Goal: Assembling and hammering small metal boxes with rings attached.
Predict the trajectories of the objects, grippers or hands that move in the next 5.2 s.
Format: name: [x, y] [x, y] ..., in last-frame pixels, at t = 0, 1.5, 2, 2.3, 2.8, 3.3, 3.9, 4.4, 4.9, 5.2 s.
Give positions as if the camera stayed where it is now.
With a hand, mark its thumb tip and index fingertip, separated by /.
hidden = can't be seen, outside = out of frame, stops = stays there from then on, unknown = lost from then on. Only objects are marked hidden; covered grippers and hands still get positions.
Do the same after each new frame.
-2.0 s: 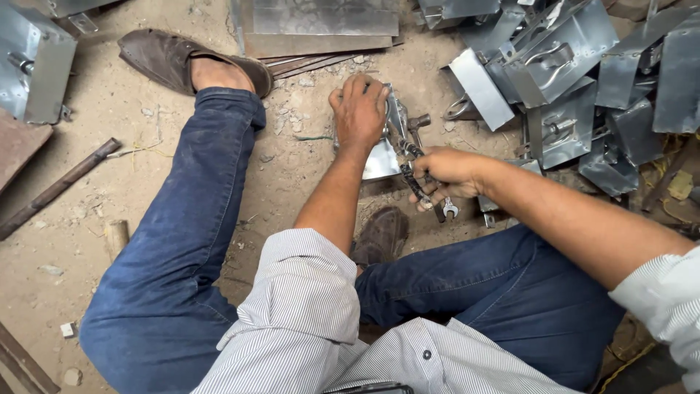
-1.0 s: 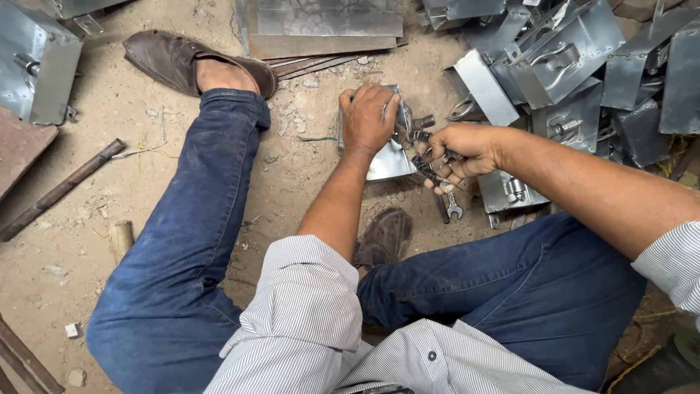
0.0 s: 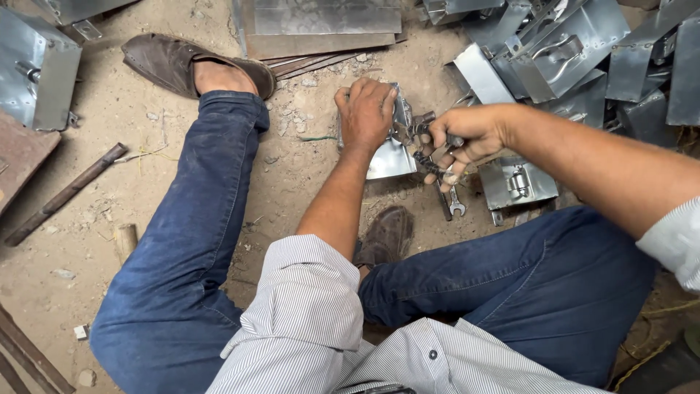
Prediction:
open metal box with ring: [382, 135] [380, 137] [393, 134] [394, 131] [386, 133] [386, 133] [382, 129] [378, 130] [406, 129] [414, 120]
black-handled pliers: [430, 153] [422, 160] [485, 166] [490, 147] [469, 175] [453, 181] [448, 199] stops
left hand: [395, 93]/[391, 91] [395, 93]/[391, 90] [401, 107]/[405, 90] [374, 130]/[378, 120] [400, 189]/[398, 155] [394, 131]/[393, 119] [369, 163]/[356, 155] [350, 159]/[357, 160] [385, 180]/[370, 162] [393, 189]/[345, 152]
right hand: [437, 148]/[426, 150] [431, 165]/[422, 161] [487, 183]/[471, 173] [493, 164]/[494, 163] [481, 182]/[496, 162] [455, 184]/[460, 164] [453, 168]/[463, 172] [444, 177]/[444, 145] [428, 179]/[430, 132] [428, 182]/[440, 125]

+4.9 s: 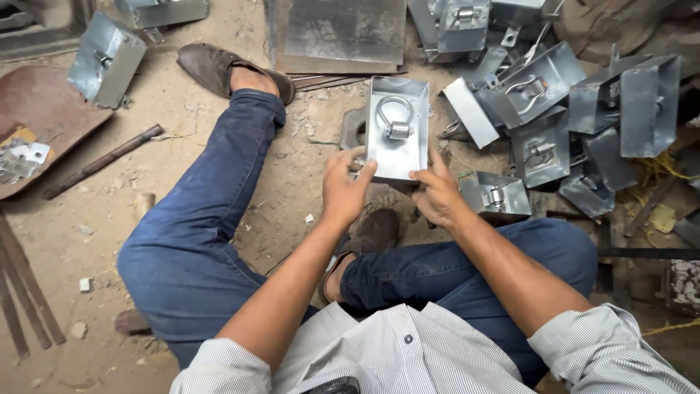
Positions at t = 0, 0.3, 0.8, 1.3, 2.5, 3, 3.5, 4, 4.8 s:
open metal box with ring: [397, 129] [404, 122] [390, 124] [361, 137] [377, 142] [378, 141] [373, 141] [372, 148] [347, 151]
metal-handled hammer: [423, 175] [423, 175] [423, 175] [423, 175] [424, 170] [425, 172] [428, 172] [461, 127] [433, 147]
left hand: [375, 167]/[364, 153] [381, 176]/[345, 145] [365, 158]/[360, 152] [336, 164]/[337, 163] [354, 165]/[347, 158] [355, 165]/[348, 158] [356, 155]/[311, 130] [357, 139]/[346, 128] [353, 148]/[372, 129]
right hand: [412, 173]/[418, 138] [411, 174]/[426, 132] [421, 157]/[419, 141] [436, 174]/[437, 169] [416, 167]/[426, 163] [418, 162]/[428, 160] [415, 159]/[427, 162] [465, 111]/[457, 115] [435, 165]/[427, 184]

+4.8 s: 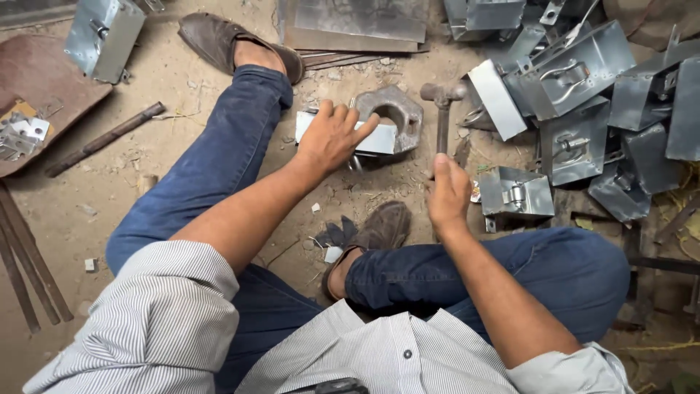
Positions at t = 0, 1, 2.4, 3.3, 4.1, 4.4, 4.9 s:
open metal box with ring: [348, 137] [371, 116] [363, 148] [368, 147] stops
metal-handled hammer: [442, 137] [465, 118] [463, 129] [425, 148] stops
left hand: [354, 134]/[376, 114] [376, 115]/[389, 97] [327, 152]/[335, 115] [355, 158]/[351, 126] [362, 159]/[352, 123] [361, 153]/[353, 125] [362, 150]/[359, 129]
right hand: [443, 158]/[432, 178] [456, 135]/[445, 159] [458, 124]/[447, 137] [397, 152]/[410, 142] [401, 152]/[411, 142] [400, 144]/[410, 142] [400, 144]/[408, 147]

